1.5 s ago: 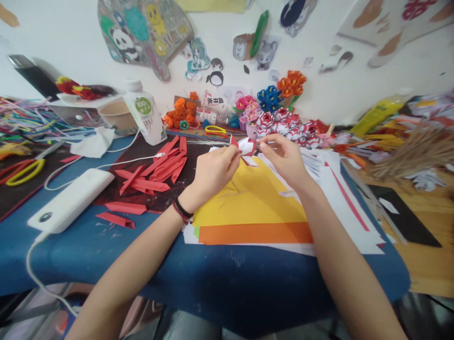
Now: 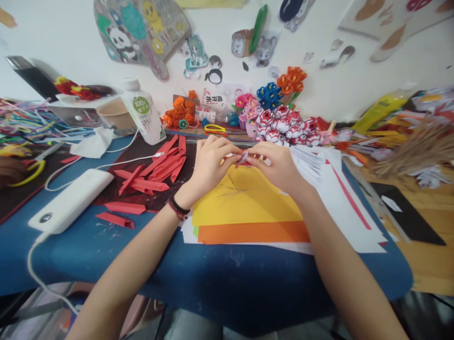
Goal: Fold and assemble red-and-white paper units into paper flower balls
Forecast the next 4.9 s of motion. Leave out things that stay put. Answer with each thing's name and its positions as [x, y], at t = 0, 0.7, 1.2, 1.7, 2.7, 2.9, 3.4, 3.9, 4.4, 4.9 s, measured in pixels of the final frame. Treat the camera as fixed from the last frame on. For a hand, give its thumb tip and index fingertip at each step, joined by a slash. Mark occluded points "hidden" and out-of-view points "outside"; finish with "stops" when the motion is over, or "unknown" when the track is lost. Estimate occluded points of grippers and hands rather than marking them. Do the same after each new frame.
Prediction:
red-and-white paper flower: [242, 157] [244, 158] [245, 158] [245, 157] [248, 159] [247, 161] [248, 165] [247, 155] [245, 151] [249, 154]
left hand: [241, 156]/[240, 155] [241, 156]/[238, 161] [240, 156]/[238, 161] [240, 156]/[238, 162] [245, 157]/[244, 161] [244, 158]/[242, 163] [236, 163]/[241, 168] [244, 159]/[236, 162] [239, 160]/[238, 165] [244, 162]/[245, 168]
right hand: [245, 158]/[243, 159] [245, 160]/[239, 160] [246, 161]/[239, 158] [250, 157]/[241, 155] [251, 159]/[249, 165] [251, 160]/[250, 165] [241, 167]/[248, 170] [249, 153]/[250, 158] [247, 155]/[249, 160] [257, 150]/[260, 158]

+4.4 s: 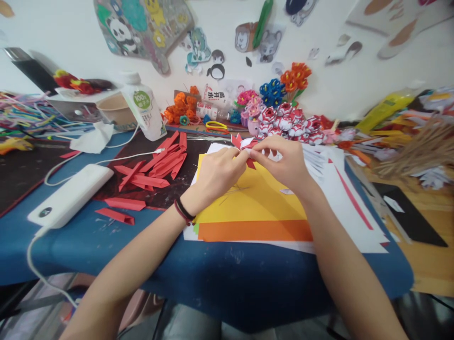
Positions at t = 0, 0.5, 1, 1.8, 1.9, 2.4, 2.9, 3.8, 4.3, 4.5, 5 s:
left hand: [241, 157]/[240, 163] [246, 159]/[246, 166] [244, 159]/[244, 167] [240, 155]/[241, 154] [238, 155]/[239, 155] [242, 157]/[235, 158] [240, 155]/[236, 155] [238, 156]/[237, 164] [239, 156]/[237, 166] [237, 156]/[236, 165] [249, 154]/[242, 154]
right hand: [249, 152]/[251, 158] [259, 147]/[262, 155] [250, 153]/[258, 127] [257, 161]/[259, 127] [253, 162]/[257, 128] [250, 159]/[251, 138] [254, 156]/[252, 135] [248, 155]/[249, 156] [251, 152]/[250, 154] [254, 151]/[248, 151] [253, 153]/[254, 159]

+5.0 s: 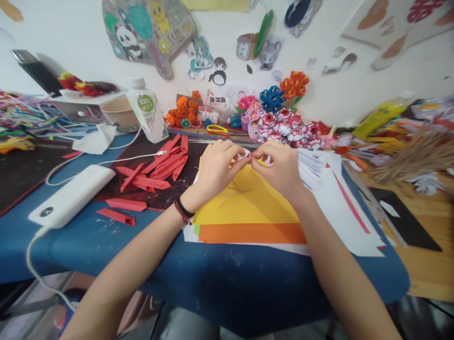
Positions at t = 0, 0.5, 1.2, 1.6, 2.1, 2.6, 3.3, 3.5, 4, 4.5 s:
left hand: [249, 158]/[243, 157] [240, 158]/[241, 159] [244, 161]/[241, 164] [243, 165]/[241, 169] [242, 159]/[237, 161] [240, 160]/[239, 166] [247, 160]/[241, 167] [247, 162]/[241, 166] [250, 164]/[242, 162] [243, 162]/[239, 168]
right hand: [253, 157]/[254, 163] [249, 162]/[251, 168] [250, 161]/[246, 165] [252, 166]/[245, 170] [247, 160]/[246, 164] [249, 166]/[248, 171] [248, 154]/[248, 162] [252, 153]/[252, 158] [255, 153]/[256, 158] [248, 157]/[248, 161]

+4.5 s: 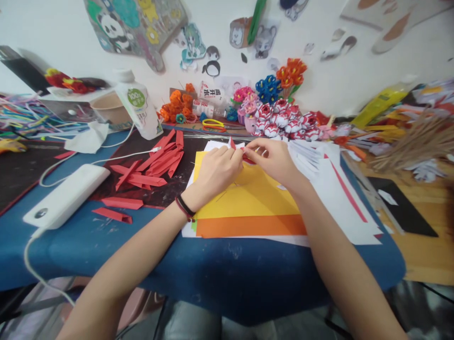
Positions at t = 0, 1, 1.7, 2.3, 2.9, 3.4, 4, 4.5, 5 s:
red-and-white paper flower: [242, 151] [244, 146] [242, 148] [246, 155] [246, 152] [246, 135] [246, 149] [242, 147] [244, 153]
left hand: [239, 155]/[235, 162] [243, 153]/[239, 141] [234, 148]/[232, 153] [239, 148]/[237, 153] [240, 144]/[236, 151] [236, 140]/[230, 148] [241, 151]/[236, 151] [242, 141]/[235, 147] [249, 146]/[239, 155]
right hand: [244, 150]/[244, 155] [248, 145]/[249, 149] [243, 150]/[247, 149] [243, 157]/[236, 144] [250, 148]/[237, 141] [256, 136]/[242, 122] [243, 154]/[239, 138] [241, 168]/[250, 115] [228, 169]/[239, 129]

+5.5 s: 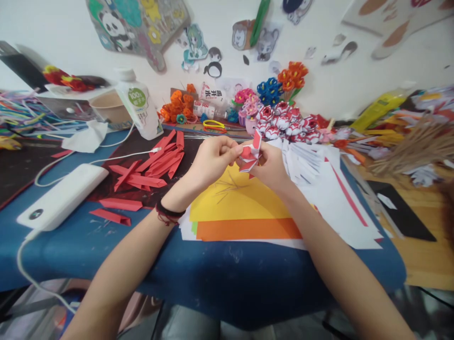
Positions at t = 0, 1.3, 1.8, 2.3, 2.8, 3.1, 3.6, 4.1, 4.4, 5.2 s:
red-and-white paper flower: [250, 154] [248, 152] [243, 156] [244, 159] [242, 160] [242, 157] [242, 152] [243, 155] stops
left hand: [253, 146]/[239, 156] [250, 155]/[245, 149] [242, 148]/[240, 148] [247, 151]/[242, 151] [245, 153]/[242, 154] [241, 150]/[243, 151] [240, 157]/[236, 162] [243, 163]/[237, 169] [242, 158]/[239, 162] [241, 156]/[239, 159]
right hand: [234, 165]/[237, 151] [241, 156]/[240, 149] [240, 166]/[235, 143] [244, 152]/[244, 154] [250, 151]/[248, 158] [252, 148]/[249, 156] [248, 158]/[245, 163] [249, 163]/[244, 173] [251, 161]/[250, 165] [246, 153]/[248, 156]

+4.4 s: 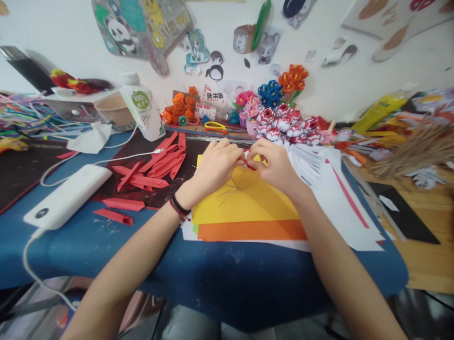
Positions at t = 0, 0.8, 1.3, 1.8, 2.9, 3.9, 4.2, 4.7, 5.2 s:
red-and-white paper flower: [245, 158] [246, 158] [252, 162] [256, 161] [244, 145] [251, 148] [250, 147] [257, 148] [252, 159]
left hand: [243, 160]/[240, 163] [242, 158]/[240, 160] [247, 159]/[246, 162] [253, 162]/[245, 161] [229, 138]/[226, 150] [250, 161]/[244, 173] [247, 157]/[244, 165] [251, 152]/[252, 141] [255, 151]/[246, 160]
right hand: [252, 162]/[251, 167] [247, 154]/[249, 157] [252, 145]/[253, 159] [256, 144]/[247, 156] [253, 135]/[244, 153] [257, 135]/[257, 150] [257, 134]/[251, 140] [249, 143]/[246, 144] [245, 156]/[239, 171]

